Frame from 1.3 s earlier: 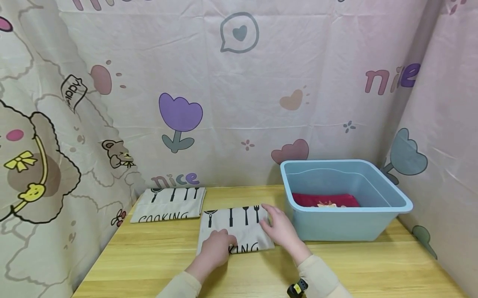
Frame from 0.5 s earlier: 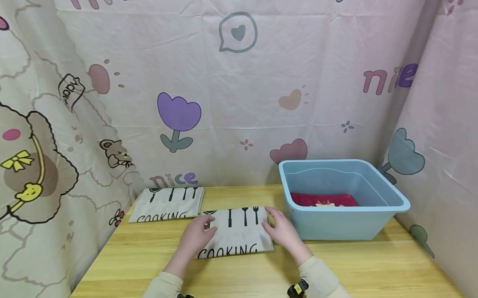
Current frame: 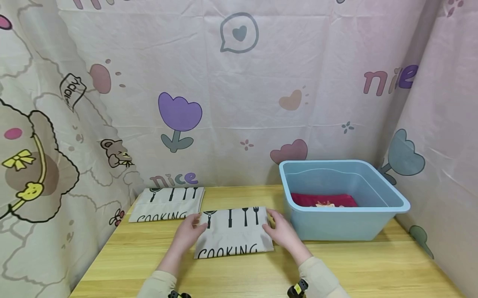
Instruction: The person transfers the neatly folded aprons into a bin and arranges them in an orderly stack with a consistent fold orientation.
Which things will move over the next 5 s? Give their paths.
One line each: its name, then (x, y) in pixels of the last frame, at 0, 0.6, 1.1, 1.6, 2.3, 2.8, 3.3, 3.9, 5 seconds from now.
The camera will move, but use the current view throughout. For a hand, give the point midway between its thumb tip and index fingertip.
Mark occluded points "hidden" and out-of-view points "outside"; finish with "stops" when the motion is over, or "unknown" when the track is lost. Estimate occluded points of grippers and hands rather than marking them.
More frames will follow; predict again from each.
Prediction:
folded white apron with cooking print: (234, 232) (234, 232) (233, 232) (234, 232) (232, 231) (229, 227) (225, 222) (218, 213) (239, 188)
left hand: (196, 221) (190, 224) (190, 225) (194, 227) (194, 227) (189, 223) (183, 217) (173, 206) (192, 180)
right hand: (261, 219) (263, 222) (264, 223) (263, 224) (261, 226) (258, 221) (256, 216) (253, 205) (280, 181)

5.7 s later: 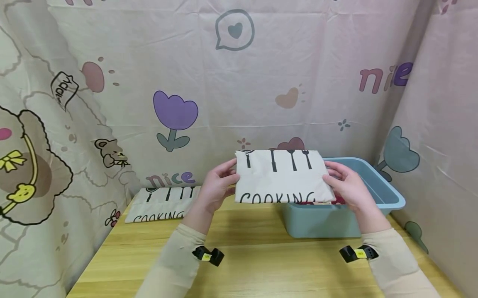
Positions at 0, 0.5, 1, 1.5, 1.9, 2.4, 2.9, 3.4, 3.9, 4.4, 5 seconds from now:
folded white apron with cooking print: (282, 176) (307, 174) (325, 176) (332, 178) (334, 178) (324, 200) stops
left hand: (234, 168) (261, 166) (281, 169) (288, 170) (291, 172) (291, 172) (288, 173) (278, 180) (268, 190) (248, 199) (220, 205)
right hand: (321, 169) (344, 166) (361, 167) (367, 169) (367, 170) (359, 172) (344, 169) (332, 171) (319, 176) (305, 182) (285, 188)

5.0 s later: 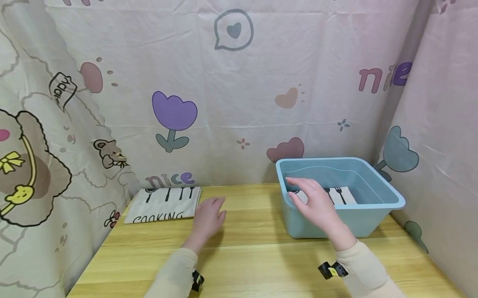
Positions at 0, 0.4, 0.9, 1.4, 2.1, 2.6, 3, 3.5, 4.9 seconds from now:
folded white apron with cooking print: (165, 204) (165, 204) (165, 204) (165, 205) (167, 206) (180, 211) (198, 216) (216, 223) (225, 228)
left hand: (220, 206) (199, 207) (183, 210) (179, 216) (184, 219) (199, 226) (218, 234) (237, 243) (213, 219)
right hand: (284, 189) (271, 192) (254, 193) (239, 203) (235, 210) (241, 212) (246, 212) (252, 213) (256, 215)

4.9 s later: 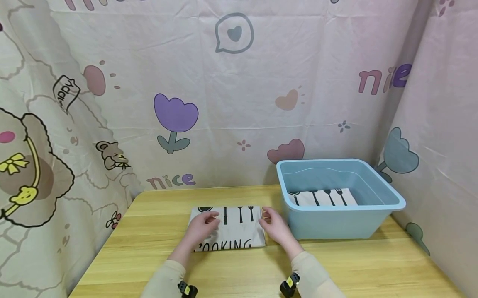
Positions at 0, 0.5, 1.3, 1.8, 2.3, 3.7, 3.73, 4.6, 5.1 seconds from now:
folded white apron with cooking print: (226, 228) (226, 228) (226, 228) (226, 229) (226, 230) (221, 225) (221, 225) (213, 212) (213, 202)
left hand: (214, 220) (190, 216) (181, 218) (181, 220) (183, 225) (178, 220) (178, 220) (166, 203) (163, 194)
right hand: (257, 216) (258, 217) (259, 218) (259, 220) (258, 220) (255, 216) (255, 216) (250, 199) (253, 188)

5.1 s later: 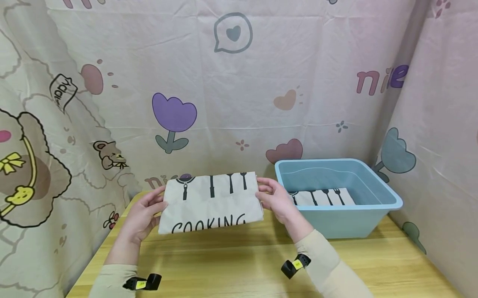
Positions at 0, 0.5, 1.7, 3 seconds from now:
folded white apron with cooking print: (211, 202) (226, 191) (287, 176) (333, 179)
left hand: (161, 194) (173, 184) (235, 168) (286, 170)
right hand: (251, 188) (268, 176) (327, 165) (368, 166)

